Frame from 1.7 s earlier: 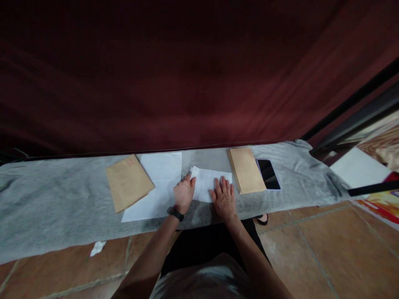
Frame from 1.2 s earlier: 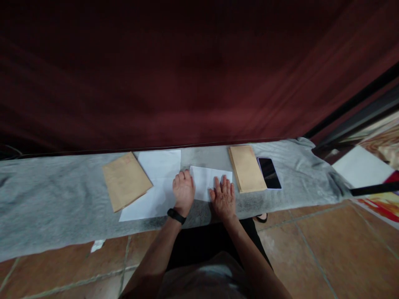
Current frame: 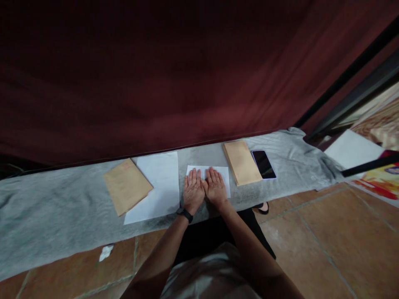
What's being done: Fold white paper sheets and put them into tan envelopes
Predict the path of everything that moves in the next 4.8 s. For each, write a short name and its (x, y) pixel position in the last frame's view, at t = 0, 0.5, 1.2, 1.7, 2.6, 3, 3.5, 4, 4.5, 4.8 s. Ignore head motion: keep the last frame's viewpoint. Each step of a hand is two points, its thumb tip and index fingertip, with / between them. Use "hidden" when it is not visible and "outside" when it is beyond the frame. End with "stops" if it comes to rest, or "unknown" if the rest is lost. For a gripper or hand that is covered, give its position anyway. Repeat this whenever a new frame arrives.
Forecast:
left hand: (201, 183)/(200, 172) (202, 182)/(199, 171) (202, 185)/(197, 174) (218, 182)/(213, 171) (212, 197)/(212, 184) (206, 199)/(208, 185) (216, 188)/(215, 176) (196, 175)/(192, 166) (197, 173)/(194, 171) (194, 174)/(191, 174)
right hand: (204, 182)/(208, 171) (218, 195)/(223, 182) (222, 196)/(224, 183) (222, 196)/(223, 182) (223, 194)/(224, 182) (211, 203)/(212, 190) (219, 206)/(221, 191) (219, 205)/(222, 190) (220, 206)/(222, 191) (214, 209)/(215, 190)

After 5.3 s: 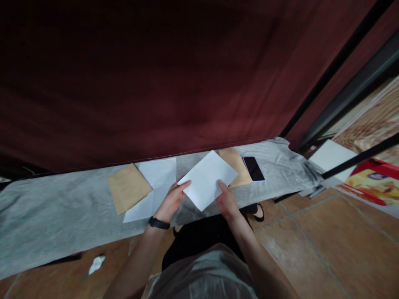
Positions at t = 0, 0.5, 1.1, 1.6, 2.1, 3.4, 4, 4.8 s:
folded white paper sheet: (208, 179) (200, 190) (205, 190) stops
left hand: (191, 181)/(192, 179) (191, 181)/(189, 177) (196, 183)/(196, 174) (207, 188)/(207, 178) (208, 198)/(210, 187) (207, 204)/(209, 194) (208, 186)/(207, 177) (207, 204)/(209, 192)
right hand: (220, 181)/(214, 177) (210, 210)/(204, 216) (204, 197)/(204, 186) (209, 202)/(207, 192) (216, 204)/(214, 193) (214, 207)/(209, 196) (214, 207)/(210, 195) (224, 202)/(224, 192)

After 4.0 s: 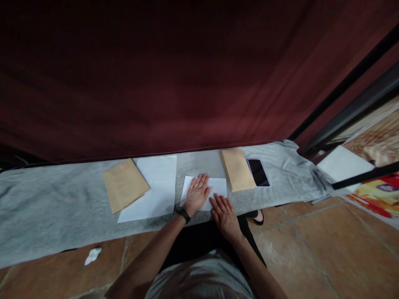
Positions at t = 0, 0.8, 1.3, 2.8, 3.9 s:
left hand: (209, 189)/(209, 178) (207, 208)/(209, 195) (209, 208)/(209, 196) (188, 192)/(186, 186) (195, 220)/(204, 209)
right hand: (214, 212)/(210, 199) (225, 208)/(226, 196) (225, 200)/(227, 197) (212, 220)/(205, 217) (217, 219)/(208, 213)

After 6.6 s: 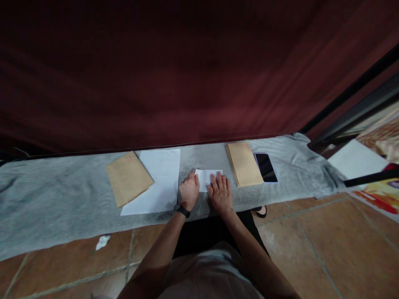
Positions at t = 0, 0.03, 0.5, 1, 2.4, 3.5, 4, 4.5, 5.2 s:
folded white paper sheet: (208, 181) (208, 181) (208, 182) (208, 182) (207, 180) (207, 181) (217, 172) (216, 184) (216, 187)
left hand: (196, 177)/(193, 177) (196, 177)/(193, 177) (203, 183)/(202, 174) (211, 191)/(210, 179) (208, 188)/(208, 176) unknown
right hand: (209, 187)/(212, 176) (209, 187)/(213, 176) (210, 188)/(212, 176) (218, 195)/(215, 186) (216, 187)/(219, 176) (210, 195)/(214, 182) (218, 181)/(213, 178) (230, 186)/(226, 187) (216, 196)/(219, 184)

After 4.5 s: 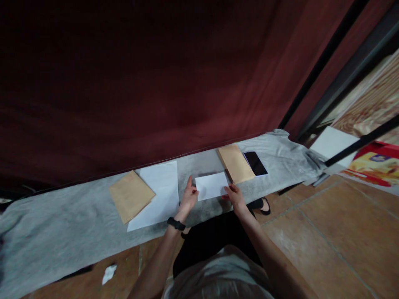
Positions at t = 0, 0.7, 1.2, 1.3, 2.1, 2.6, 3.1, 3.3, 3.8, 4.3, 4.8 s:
left hand: (197, 191)/(192, 176) (198, 193)/(197, 180) (212, 201)/(207, 188) (208, 201)/(204, 189) (212, 194)/(205, 183) (206, 196)/(203, 184) (211, 194)/(204, 183) (210, 194)/(205, 183) (203, 198)/(199, 187) (220, 212)/(216, 197) (217, 204)/(211, 191)
right hand: (224, 184)/(222, 187) (214, 196)/(215, 186) (218, 197)/(219, 185) (220, 197)/(221, 186) (222, 199)/(223, 186) (209, 195)/(210, 186) (215, 189)/(217, 179) (216, 202)/(214, 191) (227, 205)/(226, 192) stops

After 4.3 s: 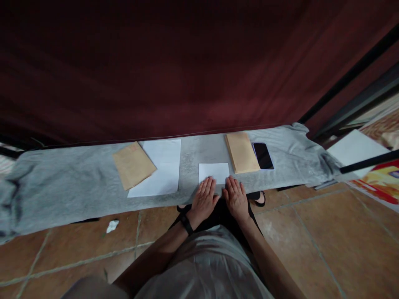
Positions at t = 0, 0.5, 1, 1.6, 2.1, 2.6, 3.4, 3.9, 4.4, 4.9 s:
left hand: (218, 196)/(216, 182) (216, 189)/(212, 175) (214, 182)/(208, 168) (214, 183)/(209, 170) (212, 186)/(211, 175) (207, 178)/(208, 179) (202, 167)/(202, 164) (199, 174)/(199, 166) (215, 179)/(210, 167) (211, 179)/(207, 167)
right hand: (225, 191)/(227, 180) (225, 192)/(227, 180) (225, 192)/(226, 180) (215, 191)/(217, 178) (218, 191)/(222, 178) (228, 181)/(224, 178) (214, 180)/(213, 170) (210, 183)/(213, 171) (215, 183)/(216, 171) (219, 181)/(224, 171)

